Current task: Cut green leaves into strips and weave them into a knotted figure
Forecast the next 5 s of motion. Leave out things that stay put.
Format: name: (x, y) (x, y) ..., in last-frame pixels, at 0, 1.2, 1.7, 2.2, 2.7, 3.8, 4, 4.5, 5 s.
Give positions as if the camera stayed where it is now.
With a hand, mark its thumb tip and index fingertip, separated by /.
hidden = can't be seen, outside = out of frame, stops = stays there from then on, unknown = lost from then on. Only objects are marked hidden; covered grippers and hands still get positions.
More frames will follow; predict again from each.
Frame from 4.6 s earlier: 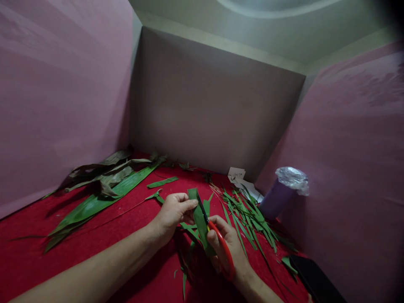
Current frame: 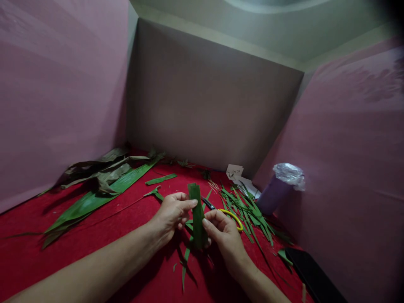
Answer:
right hand: (202, 218)/(204, 223) (202, 219)/(203, 227) (204, 216)/(204, 227) (201, 221)/(205, 227) (198, 226)/(203, 228) (199, 224)/(205, 229) (199, 224)/(204, 229) (213, 212)/(201, 228) (202, 219)/(205, 227)

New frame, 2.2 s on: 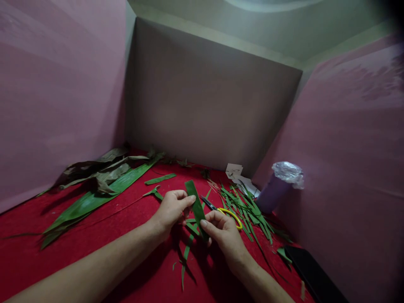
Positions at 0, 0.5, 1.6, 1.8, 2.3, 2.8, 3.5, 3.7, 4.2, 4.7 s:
wide green leaf strip: (197, 210) (196, 209) (197, 211) (197, 212) (196, 211) (198, 216) (205, 212) (201, 215) (203, 219) (199, 210)
left hand: (199, 196)/(190, 205) (199, 196)/(191, 204) (197, 196)/(192, 204) (198, 195)/(192, 203) (194, 194)/(189, 202) (199, 198)/(194, 206) (204, 214)/(211, 200) (192, 187)/(199, 189) (206, 225)/(212, 228) (204, 208)/(200, 210)
right hand: (200, 220)/(204, 226) (197, 225)/(202, 227) (198, 223)/(204, 228) (198, 223)/(203, 228) (212, 211)/(200, 227) (201, 218)/(204, 226) (211, 221)/(212, 230) (206, 220)/(211, 228) (212, 223)/(212, 229) (225, 203)/(224, 200)

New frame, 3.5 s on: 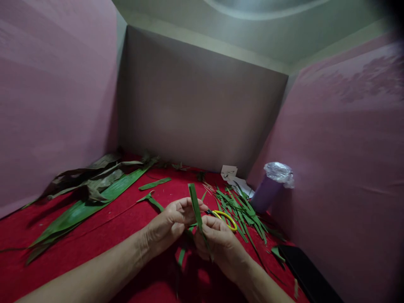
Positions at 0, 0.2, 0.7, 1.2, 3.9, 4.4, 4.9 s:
wide green leaf strip: (198, 216) (194, 220) (197, 224) (193, 214) hidden hidden (186, 201)
left hand: (197, 219)/(203, 204) (185, 192)/(192, 193) (199, 230)/(206, 232) (197, 212)/(194, 215) unknown
right hand: (203, 225)/(205, 235) (199, 224)/(204, 232) (206, 227)/(206, 233) (218, 207)/(217, 203) unknown

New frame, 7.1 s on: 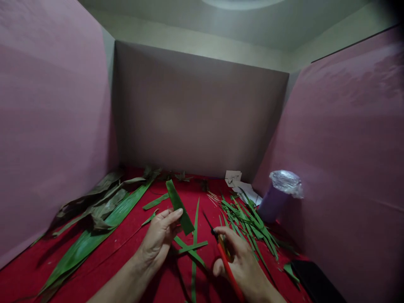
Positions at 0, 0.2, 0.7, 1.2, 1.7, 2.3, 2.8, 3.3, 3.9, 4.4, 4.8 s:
scissors with red and yellow handles: (220, 245) (215, 253) (212, 258) stops
wide green leaf strip: (179, 208) (179, 211) (178, 209) (181, 210) (182, 211) (183, 212) (183, 213) (184, 214) (185, 215) (188, 217) (188, 218)
left hand: (183, 211)/(182, 212) (183, 213)/(181, 213) (180, 212)/(179, 212) (184, 213)/(182, 215) (186, 216)/(184, 216) (187, 216)/(186, 216) (187, 217)/(185, 217) (188, 217)/(185, 219) (189, 219)/(185, 222) (192, 221)/(188, 226) (192, 221)/(188, 226)
right hand: (221, 265)/(214, 235) (212, 271)/(208, 247) (206, 279)/(206, 251) (205, 274)/(205, 252) (204, 275)/(206, 257) (206, 275)/(206, 260) (206, 269)/(205, 263) (207, 277)/(206, 259) (205, 273)/(206, 262) (203, 277)/(205, 257) (204, 273)/(204, 260)

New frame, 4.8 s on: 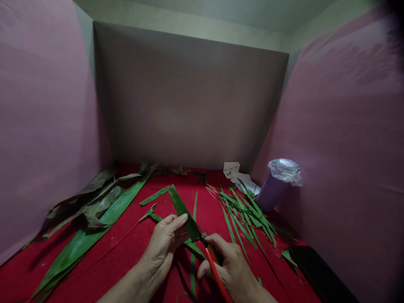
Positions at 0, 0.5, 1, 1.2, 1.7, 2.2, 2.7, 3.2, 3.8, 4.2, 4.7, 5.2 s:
wide green leaf strip: (184, 213) (187, 215) (188, 215) (190, 218) (191, 219) (191, 219) (187, 216) (191, 221) stops
left hand: (188, 216)/(185, 221) (191, 218)/(188, 224) (192, 220)/(189, 226) (194, 221)/(190, 227) (193, 222)/(191, 228) (195, 221)/(192, 227) (191, 219)/(187, 225) (194, 224)/(192, 229) (195, 224)/(191, 230) (198, 227)/(193, 235) (198, 228)/(192, 236) (197, 226)/(195, 231)
right hand: (202, 267)/(201, 254) (202, 268)/(204, 253) (201, 268)/(202, 253) (201, 265)/(203, 251) (202, 260)/(202, 254) (201, 266)/(202, 250) (201, 263)/(201, 249) (201, 263)/(202, 251) (201, 267)/(202, 251) (201, 264)/(203, 250) (200, 256)/(202, 250) (202, 251)/(202, 252)

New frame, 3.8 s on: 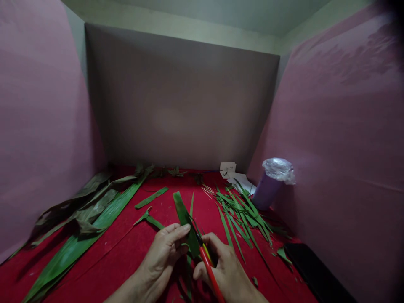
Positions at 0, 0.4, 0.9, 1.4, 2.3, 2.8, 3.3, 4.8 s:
wide green leaf strip: (187, 223) (188, 224) (189, 224) (188, 223) (185, 233) (188, 235) (188, 236) (192, 240)
left hand: (190, 226)/(186, 232) (193, 229)/(188, 237) (193, 230)/(187, 239) (192, 228)/(189, 233) (182, 216)/(179, 222) (185, 220)/(182, 227) (186, 221)/(182, 226) (191, 227)/(188, 233)
right hand: (196, 269)/(198, 253) (197, 266)/(199, 252) (195, 259)/(197, 252) (197, 253)/(198, 254) (197, 276)/(197, 255) (196, 273)/(198, 256) (194, 270)/(197, 260) (192, 267)/(199, 258)

